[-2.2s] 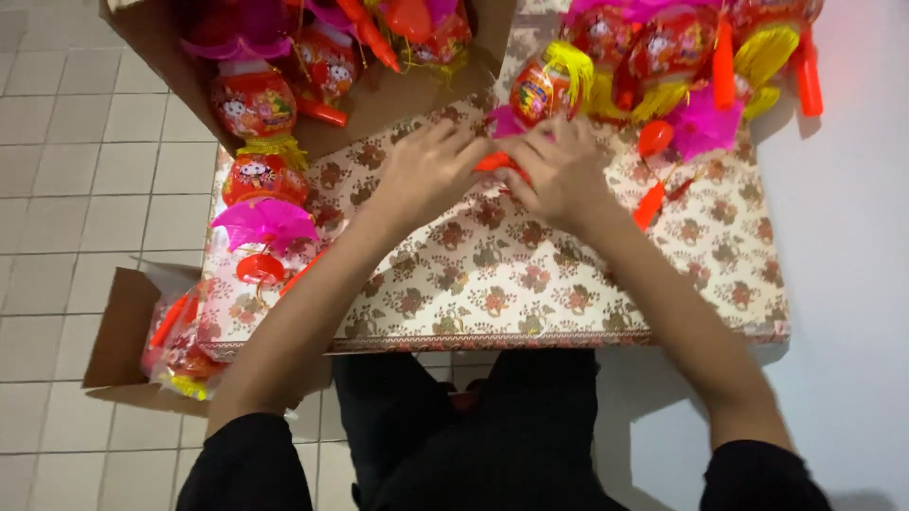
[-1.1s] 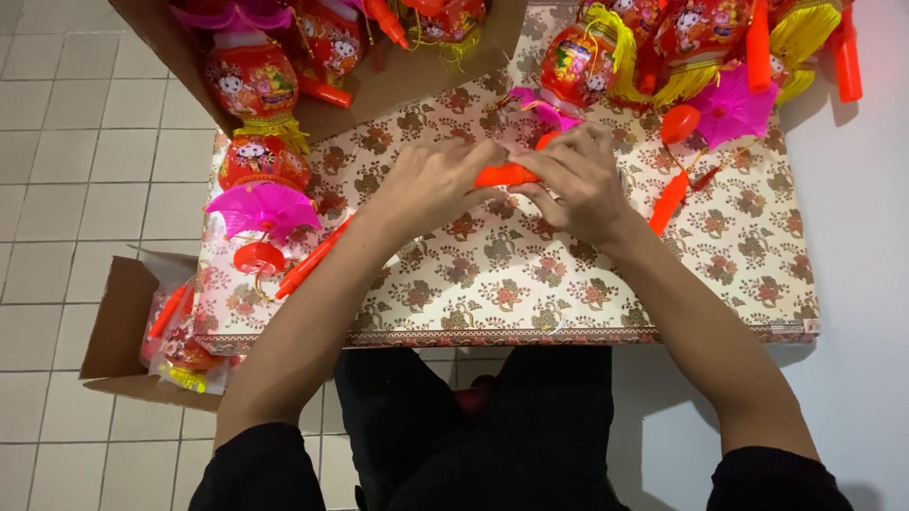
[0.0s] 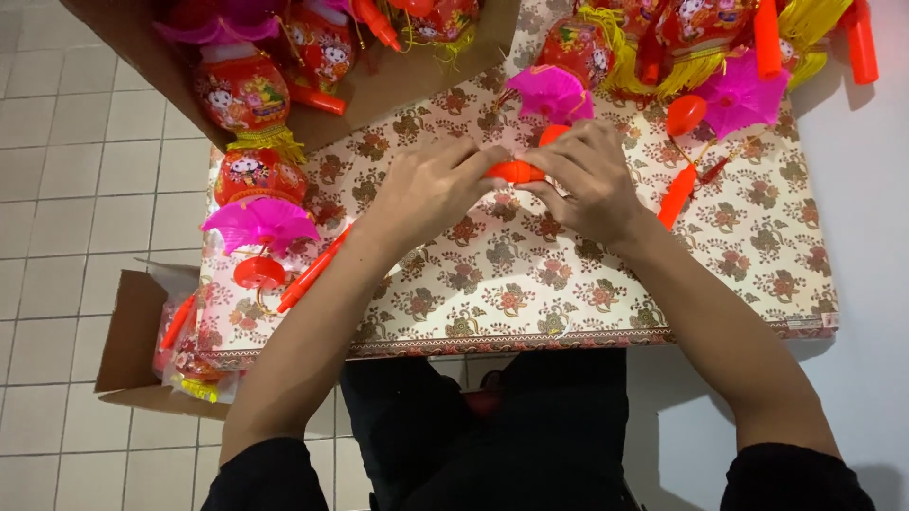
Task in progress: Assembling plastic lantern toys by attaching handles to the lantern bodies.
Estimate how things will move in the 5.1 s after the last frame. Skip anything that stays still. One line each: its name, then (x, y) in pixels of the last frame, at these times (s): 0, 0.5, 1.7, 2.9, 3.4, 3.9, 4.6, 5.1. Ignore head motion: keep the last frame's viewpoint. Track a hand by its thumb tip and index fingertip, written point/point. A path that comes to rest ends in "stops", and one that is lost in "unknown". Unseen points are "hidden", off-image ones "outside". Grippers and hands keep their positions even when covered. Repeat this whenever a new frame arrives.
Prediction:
orange-red plastic tube handle: (503, 172) (503, 171) (503, 176) (476, 152) (487, 163) (500, 185) stops
blue and white battery: hidden hidden hidden hidden (620, 146) (537, 185) stops
blue and white battery: (616, 176) (616, 176) (616, 176) (616, 176) (616, 176) (596, 181) (569, 187) (567, 185)
left hand: (504, 187)/(500, 159) (501, 183)/(499, 159) (500, 191)/(494, 165) (493, 163)/(495, 137) (499, 168)/(503, 150) (513, 197)/(518, 170) (520, 204)/(525, 178) (520, 201)/(526, 177)
right hand: (518, 184)/(524, 156) (523, 184)/(526, 158) (517, 184)/(520, 164) (593, 161)/(593, 141) (603, 167)/(610, 146) (529, 195)/(540, 175) (552, 200)/(597, 192) (556, 197)/(595, 195)

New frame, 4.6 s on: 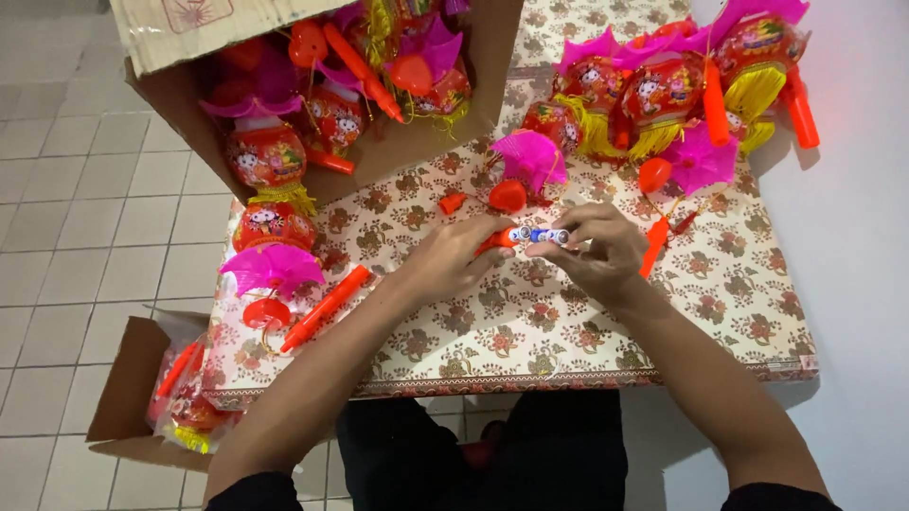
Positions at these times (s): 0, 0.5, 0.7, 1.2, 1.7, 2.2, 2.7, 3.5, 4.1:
orange-red plastic tube handle: (496, 240) (493, 238) (494, 237) (496, 236) (428, 178) (445, 214) (471, 234) (475, 223) (478, 226)
blue and white battery: (550, 236) (547, 234) (555, 227) (514, 230) hidden hidden hidden hidden hidden
left hand: (507, 251)/(512, 228) (508, 249)/(513, 228) (507, 246)/(512, 224) (504, 245)/(513, 224) (442, 182)/(449, 161) (454, 232)/(465, 217) (476, 245)/(480, 242) (483, 240)/(475, 229) (481, 232)/(477, 234)
right hand: (534, 247)/(573, 240) (537, 244)/(572, 242) (548, 236)/(581, 237) (515, 251)/(518, 238) (477, 235)/(462, 226) (475, 232)/(475, 213) (485, 248)/(488, 230) (501, 232)/(496, 217) (503, 235)/(496, 225)

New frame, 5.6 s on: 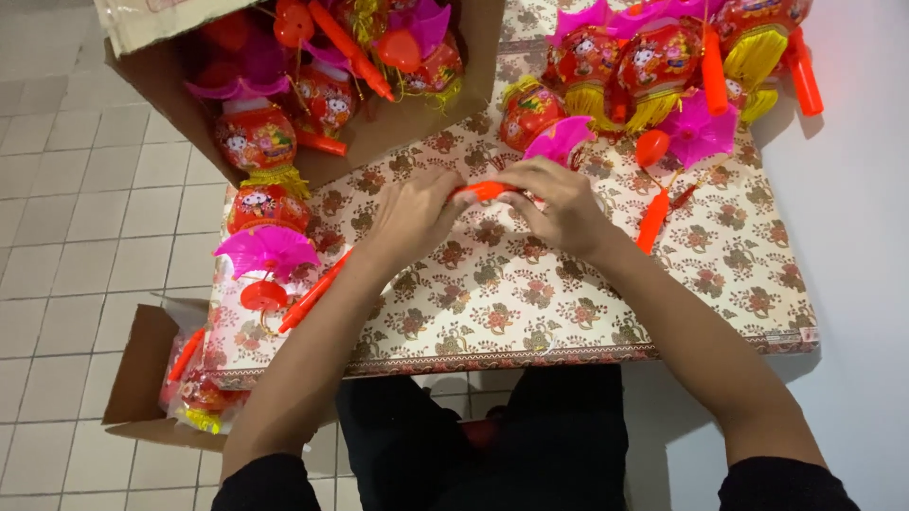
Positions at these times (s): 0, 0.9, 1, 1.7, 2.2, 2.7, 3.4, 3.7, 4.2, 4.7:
left hand: (470, 200)/(460, 196) (486, 217)/(471, 193) (480, 208)/(475, 196) (473, 204)/(470, 202) (486, 210)/(478, 198) (482, 200)/(479, 189) (484, 213)/(476, 191) (479, 202)/(462, 213) (478, 202)/(471, 220) (486, 210)/(472, 209)

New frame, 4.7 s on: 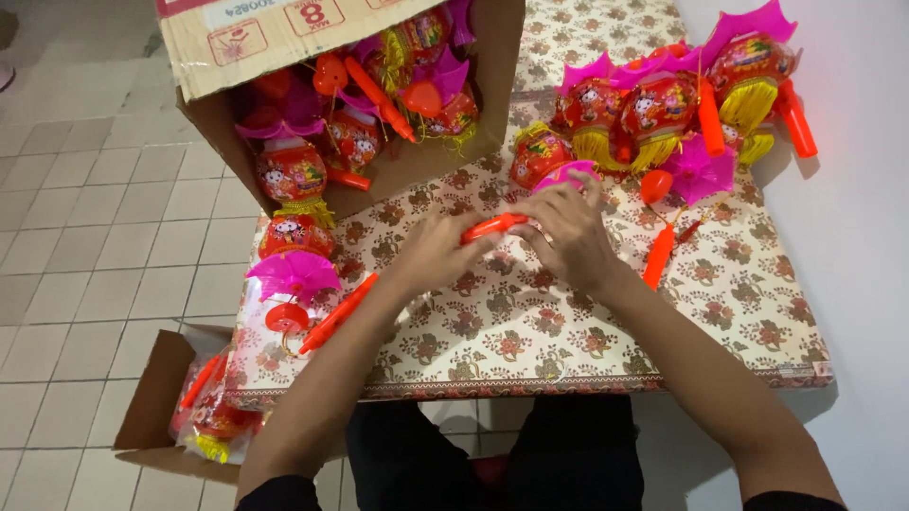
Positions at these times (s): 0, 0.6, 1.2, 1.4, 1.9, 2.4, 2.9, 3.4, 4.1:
orange-red plastic tube handle: (486, 227) (485, 224) (478, 211) (472, 208) (494, 223) (485, 233) (482, 236) (484, 240) (490, 232)
left hand: (499, 243)/(486, 243) (480, 230)/(473, 215) (470, 213)/(459, 208) (467, 215)/(458, 204) (487, 232)/(474, 227) (489, 249)/(479, 225) (498, 262)/(489, 225) (485, 225)/(489, 236) (484, 234)/(493, 228)
right hand: (508, 227)/(512, 210) (503, 230)/(515, 224) (519, 220)/(520, 200) (528, 214)/(528, 200) (507, 235)/(515, 212) (506, 235)/(510, 221) (500, 239)/(504, 222) (501, 241)/(502, 225) (506, 234)/(507, 219)

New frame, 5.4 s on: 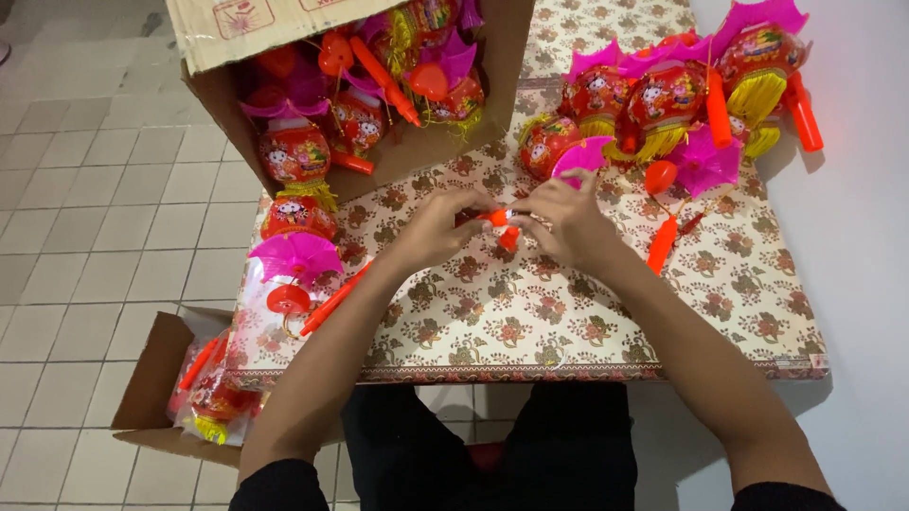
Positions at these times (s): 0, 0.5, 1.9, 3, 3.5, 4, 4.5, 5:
orange-red plastic tube handle: (490, 217) (490, 212) (475, 186) (483, 193) (485, 197) (482, 201) (489, 209) (492, 214)
blue and white battery: (513, 217) (604, 218) (599, 233) stops
left hand: (493, 225)/(499, 210) (490, 215)/(495, 201) (494, 204)/(509, 208) (480, 218)/(483, 189) (478, 218)/(483, 189) (488, 214)/(479, 207) (494, 213)/(482, 218) (488, 213)/(478, 228)
right hand: (514, 223)/(515, 210) (604, 211)/(614, 209) (515, 214)/(496, 210) (577, 233)/(599, 223) (582, 249)/(598, 227) (514, 241)/(500, 235) (516, 214)/(520, 197) (513, 223)/(506, 213)

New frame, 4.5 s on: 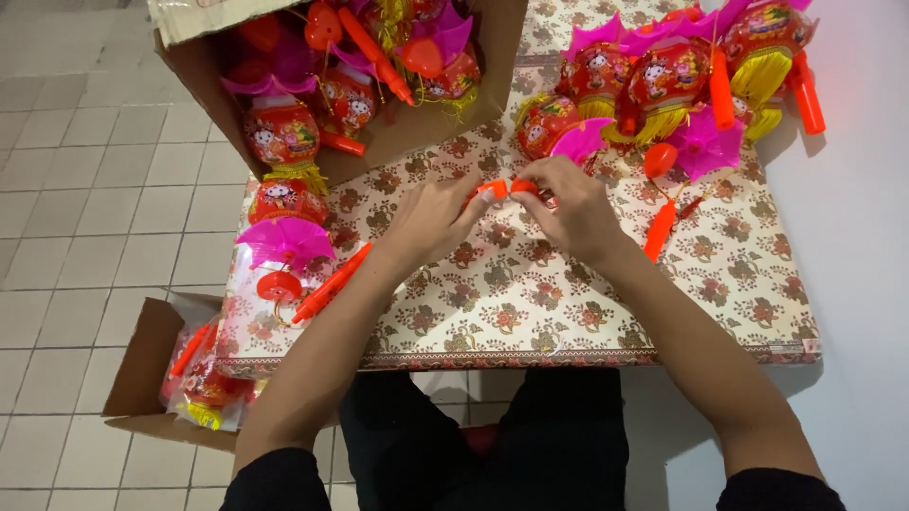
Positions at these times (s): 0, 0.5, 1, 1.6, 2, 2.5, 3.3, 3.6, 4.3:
red toy lantern with pink canopy and yellow tassel: (551, 128) (551, 128) (547, 137) (545, 130) (541, 135) (542, 135) (541, 135) (542, 139) (510, 201)
orange-red plastic tube handle: (487, 192) (490, 198) (492, 193) (494, 196) (486, 200) (483, 203) (483, 199) (487, 202) (430, 148)
left hand: (492, 196)/(479, 202) (486, 197)/(475, 212) (492, 202)/(491, 183) (486, 189)/(473, 214) (489, 220)/(483, 195) (489, 219)/(483, 200) (487, 204)/(483, 210) (490, 215)/(483, 196) (442, 159)/(447, 150)
right hand: (514, 197)/(518, 180) (512, 206)/(504, 196) (519, 203)/(515, 187) (512, 199)/(509, 185) (515, 201)/(513, 185) (510, 207)/(509, 194) (509, 207)/(505, 188) (510, 208)/(510, 195) (526, 194)/(527, 140)

